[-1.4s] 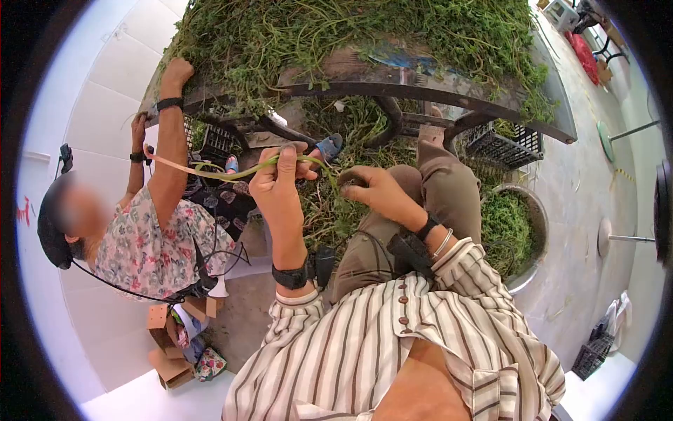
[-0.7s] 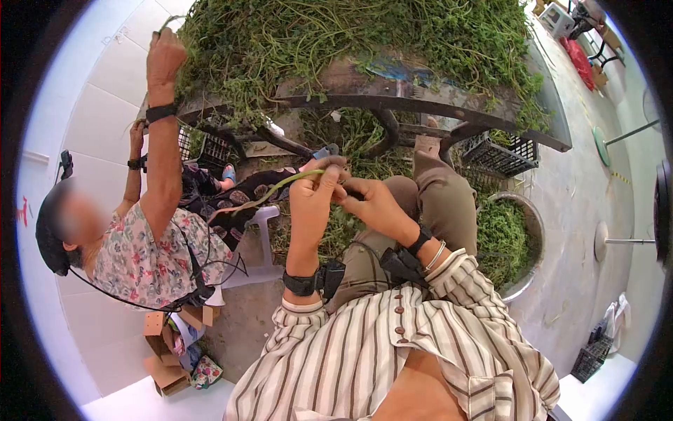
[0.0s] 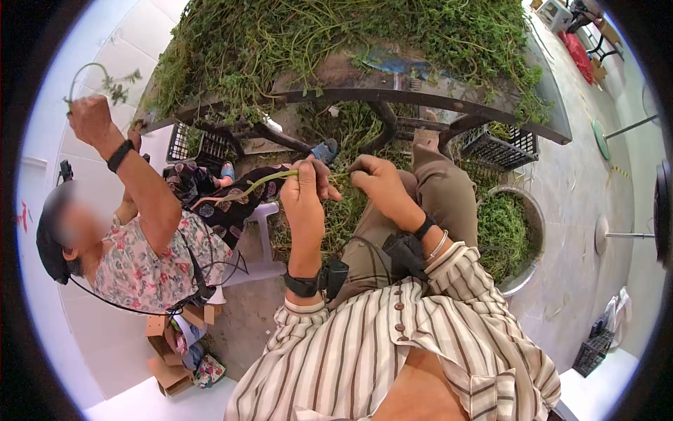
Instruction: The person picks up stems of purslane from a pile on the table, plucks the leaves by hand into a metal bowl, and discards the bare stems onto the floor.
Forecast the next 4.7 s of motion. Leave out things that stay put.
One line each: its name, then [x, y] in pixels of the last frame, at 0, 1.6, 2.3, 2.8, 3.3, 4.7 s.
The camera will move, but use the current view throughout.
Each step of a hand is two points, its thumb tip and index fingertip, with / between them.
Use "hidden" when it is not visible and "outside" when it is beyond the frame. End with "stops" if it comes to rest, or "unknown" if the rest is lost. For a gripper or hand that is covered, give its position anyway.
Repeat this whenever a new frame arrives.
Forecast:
purslane stem with pink root: [268, 179] [264, 169] [268, 172] [270, 167] [286, 177] [393, 162]
small handful of purslane leaves: hidden [382, 177] [385, 179] hidden hidden [536, 262]
left hand: [303, 163]/[325, 171] [261, 155]/[284, 164] [260, 159]/[285, 169] [259, 153]/[285, 161] [244, 160]/[267, 175] [440, 227]/[432, 224]
right hand: [354, 177]/[352, 176] [386, 146]/[378, 151] [375, 177]/[376, 165] [350, 175]/[343, 157] [346, 205]/[343, 202] [460, 221]/[455, 202]

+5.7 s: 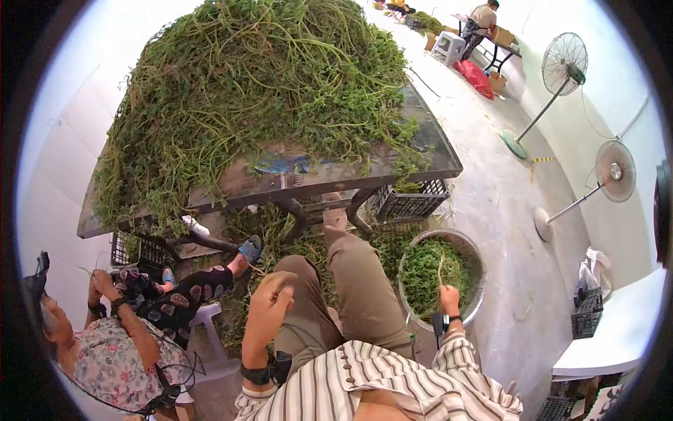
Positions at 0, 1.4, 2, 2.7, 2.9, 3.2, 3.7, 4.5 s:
branching purslane stem: hidden [386, 96] [401, 17] outside outside [239, 114] [194, 244] [199, 268]
left hand: [290, 290]/[293, 278] [251, 274]/[255, 267] [253, 277]/[257, 270] [256, 287]/[260, 280] [260, 287]/[265, 280] [241, 282]/[244, 271] [222, 278]/[192, 253] [205, 285]/[199, 272]
right hand: [441, 284]/[442, 291] [392, 79]/[390, 83] outside outside outside [269, 24]/[264, 25] [196, 213]/[198, 208] [208, 267]/[186, 244]

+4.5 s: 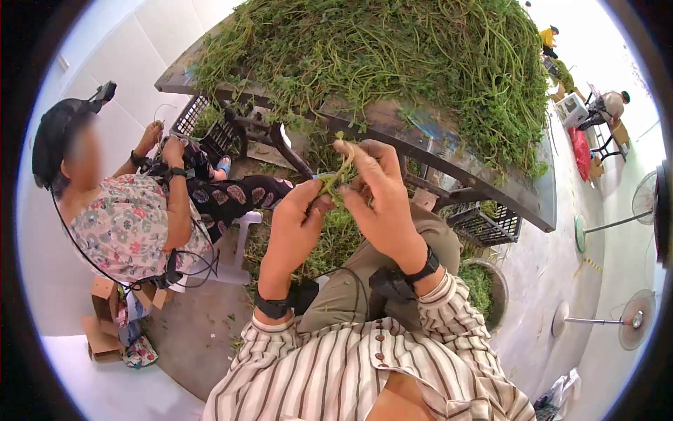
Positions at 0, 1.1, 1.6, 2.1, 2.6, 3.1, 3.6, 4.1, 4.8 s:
branching purslane stem: [335, 181] [336, 177] [347, 170] [318, 176] [343, 173] [270, 177] [280, 170] [292, 176] [305, 178]
bunch of leafy purslane sprigs: hidden hidden hidden hidden hidden hidden [403, 173] [348, 195] hidden
left hand: [322, 201]/[323, 183] [336, 187]/[329, 177] [335, 185]/[330, 177] [317, 159]/[316, 161] [346, 169]/[342, 167] [262, 157]/[262, 154] [266, 151]/[271, 147] [280, 157]/[287, 154] [304, 166]/[308, 167]
right hand: [353, 186]/[349, 150] [381, 173]/[373, 179] [379, 176]/[380, 170] [404, 170]/[396, 164] [355, 181]/[355, 166] [393, 167]/[394, 165] [424, 155]/[414, 167] [339, 198]/[335, 188] [343, 200]/[338, 195]

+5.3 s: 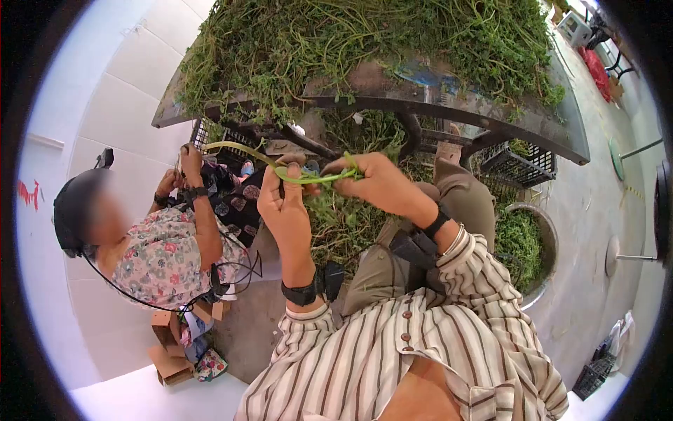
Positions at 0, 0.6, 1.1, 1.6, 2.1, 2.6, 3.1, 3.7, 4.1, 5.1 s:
branching purslane stem: [294, 177] [289, 169] [295, 168] [291, 168] [232, 167] [265, 161] [335, 151] [330, 153] [343, 150] [300, 157]
left hand: [291, 166]/[297, 161] [294, 170]/[308, 176] [291, 178]/[309, 184] [288, 178]/[304, 184] [226, 172]/[244, 170] [270, 161]/[285, 162] [360, 163]/[354, 151] [337, 156]/[340, 162] [348, 151]/[352, 155] [293, 158]/[307, 166]
right hand: [340, 183]/[332, 175] [343, 185]/[338, 174] [354, 167]/[349, 159] [369, 156]/[372, 156] [389, 140]/[390, 149] [397, 129]/[388, 140] [360, 167]/[360, 166] [350, 183]/[358, 183] [372, 172]/[379, 180] [358, 184]/[360, 182]

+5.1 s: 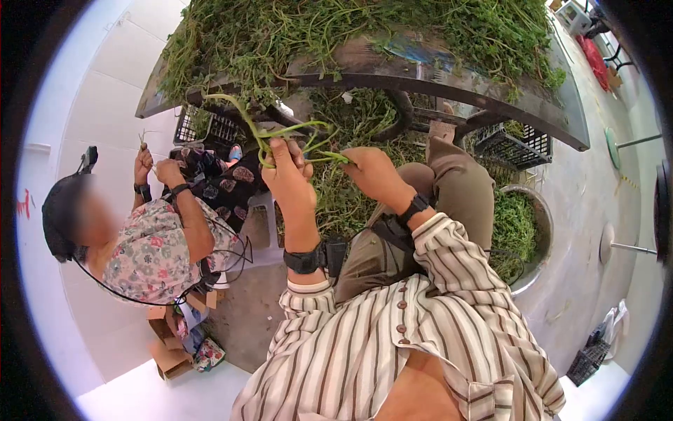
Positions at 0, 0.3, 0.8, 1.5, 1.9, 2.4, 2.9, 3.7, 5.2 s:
branching purslane stem: [282, 139] [202, 154] [259, 137] [270, 162] [238, 182] [286, 146] [272, 155] [280, 175] [282, 151]
bunch of leafy purslane sprigs: hidden [376, 132] [322, 148] hidden hidden [351, 133] [354, 151] [427, 155] [368, 159]
left hand: [273, 140]/[289, 148] [190, 156]/[208, 153] [251, 132]/[267, 126] [258, 153]/[270, 157] [219, 180]/[232, 189] [311, 151]/[310, 144] [293, 154]/[300, 149] [295, 175]/[307, 172] [323, 159]/[329, 139]
right hand: [345, 165]/[348, 163] [371, 148]/[376, 153] [314, 166]/[309, 153] [332, 162]/[325, 153] [359, 145]/[362, 141] [344, 145]/[350, 148] [342, 160]/[343, 165] [458, 131]/[441, 120] [369, 163]/[370, 152]

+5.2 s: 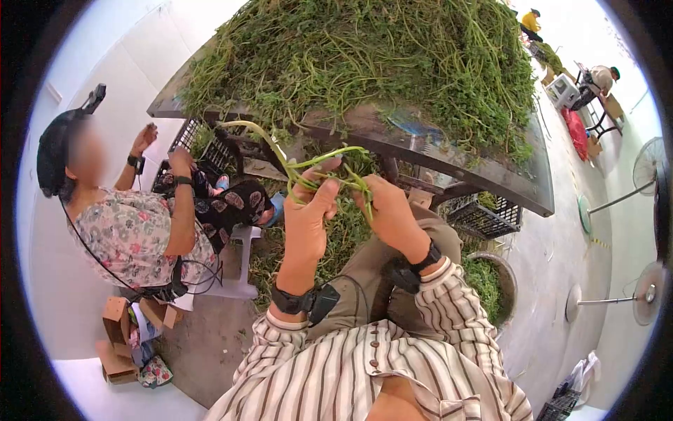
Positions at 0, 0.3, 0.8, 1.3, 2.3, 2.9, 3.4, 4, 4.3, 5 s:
branching purslane stem: [297, 171] [305, 182] [310, 198] [266, 198] [317, 180] [309, 171] [314, 174] [324, 178] [297, 163] [342, 184]
bunch of leafy purslane sprigs: [360, 195] [352, 191] [334, 176] [385, 171] [396, 178] [376, 188] [371, 187] [455, 182] [530, 274] hidden
left hand: [332, 180]/[337, 168] [320, 187]/[328, 197] [309, 203]/[316, 207] [276, 194]/[282, 197] [331, 186]/[331, 192] [329, 178]/[322, 181] [332, 182]/[330, 185] [339, 184]/[338, 190] [313, 172]/[318, 176] [350, 190]/[348, 194]
right hand: [360, 198]/[362, 189] [348, 192]/[344, 178] [341, 181]/[340, 171] [383, 157]/[377, 163] [412, 154]/[400, 157] [377, 168]/[367, 175] [360, 178]/[354, 176] [462, 175]/[457, 161] [533, 272]/[534, 268] [372, 194]/[374, 174]

